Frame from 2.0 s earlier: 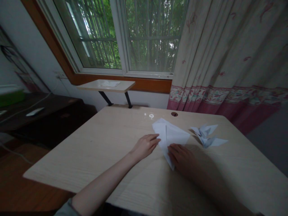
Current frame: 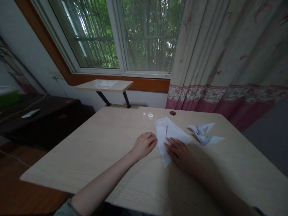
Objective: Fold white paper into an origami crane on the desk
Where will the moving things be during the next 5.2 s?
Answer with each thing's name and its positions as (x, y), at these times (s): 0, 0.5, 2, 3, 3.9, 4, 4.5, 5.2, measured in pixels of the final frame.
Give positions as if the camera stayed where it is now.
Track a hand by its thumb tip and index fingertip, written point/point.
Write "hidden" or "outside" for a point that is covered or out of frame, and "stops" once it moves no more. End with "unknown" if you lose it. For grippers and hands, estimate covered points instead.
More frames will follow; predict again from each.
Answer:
left hand: (156, 142)/(157, 142) (155, 141)/(154, 142) (160, 154)/(152, 153) (163, 169)/(154, 162) (155, 143)/(151, 147) (155, 142)/(151, 146) (155, 141)/(151, 146) (156, 142)/(158, 142)

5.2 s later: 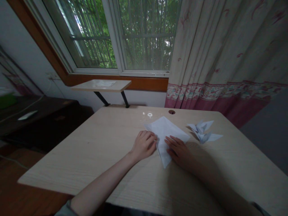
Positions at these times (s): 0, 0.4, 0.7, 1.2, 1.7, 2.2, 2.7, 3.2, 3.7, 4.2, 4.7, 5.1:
white folded paper sheet: (165, 134) (164, 134) (164, 134) (163, 133) (162, 132) (163, 132) (163, 133) (163, 132) (163, 130) stops
left hand: (155, 141)/(157, 141) (158, 148)/(161, 149) (159, 149)/(163, 150) (158, 144)/(160, 143) (161, 149)/(159, 138) (162, 153)/(160, 139) (161, 148)/(159, 142) (159, 143)/(155, 143) (156, 139)/(155, 139) (159, 141)/(157, 137) (160, 145)/(159, 137) (159, 143)/(158, 136)
right hand: (171, 149)/(163, 142) (171, 149)/(164, 142) (171, 149)/(164, 142) (174, 146)/(167, 138) (173, 148)/(165, 143) (171, 149)/(164, 147) (170, 153)/(164, 147) (174, 152)/(165, 147) (177, 140)/(176, 137) (177, 140)/(182, 132) (176, 142)/(174, 138) (173, 142)/(169, 135)

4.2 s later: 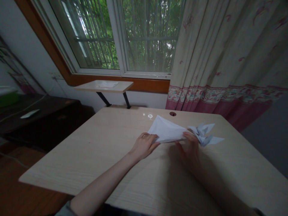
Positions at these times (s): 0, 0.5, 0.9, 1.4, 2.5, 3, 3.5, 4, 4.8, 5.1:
white folded paper sheet: (165, 131) (163, 131) (163, 131) (163, 131) (162, 131) (161, 132) (158, 135) stops
left hand: (160, 143)/(158, 138) (161, 147)/(159, 139) (159, 145)/(159, 138) (159, 145)/(158, 137) (157, 142)/(158, 135) (159, 145)/(159, 137) (161, 154)/(160, 145) (161, 152)/(163, 146) (160, 151)/(164, 146) (160, 152)/(164, 148)
right hand: (178, 142)/(183, 135) (177, 144)/(175, 140) (173, 144)/(169, 137) (172, 149)/(165, 139) (172, 148)/(167, 138) (173, 147)/(167, 139) (173, 148)/(166, 143) (173, 149)/(167, 146) (174, 148)/(170, 145) (175, 145)/(173, 145)

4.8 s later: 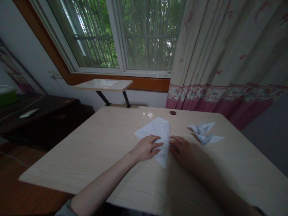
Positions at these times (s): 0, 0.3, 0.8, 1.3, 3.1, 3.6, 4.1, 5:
right hand: (174, 147)/(170, 144) (175, 144)/(173, 144) (175, 144)/(175, 148) (176, 145)/(175, 148) (170, 156)/(167, 156) unknown

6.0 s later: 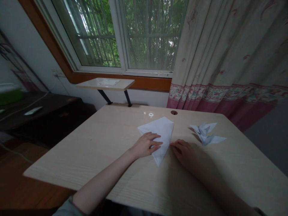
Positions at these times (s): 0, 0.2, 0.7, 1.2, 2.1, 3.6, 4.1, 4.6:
left hand: (159, 147)/(163, 144) (160, 147)/(163, 145) (158, 146)/(162, 145) (160, 150)/(162, 150) (160, 144)/(153, 148) (156, 142)/(164, 138) (160, 144)/(165, 136) (156, 144)/(166, 140)
right hand: (175, 148)/(171, 147) (175, 148)/(170, 148) (177, 146)/(170, 141) (173, 148)/(169, 146) (174, 147)/(170, 148) (175, 144)/(174, 144) (175, 145)/(171, 138) (175, 146)/(169, 139)

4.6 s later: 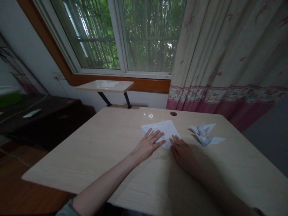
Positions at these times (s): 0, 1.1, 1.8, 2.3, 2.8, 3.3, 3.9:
white folded paper sheet: (163, 133) (168, 134) (170, 137) stops
left hand: (156, 145)/(166, 142) (156, 143)/(162, 139) (155, 146)/(161, 145) (157, 144)/(159, 144) (156, 143)/(159, 141) (157, 142)/(157, 141) (156, 142)/(155, 142)
right hand: (175, 148)/(169, 141) (173, 152)/(167, 148) (172, 150)/(166, 147) (172, 151)/(165, 146) stops

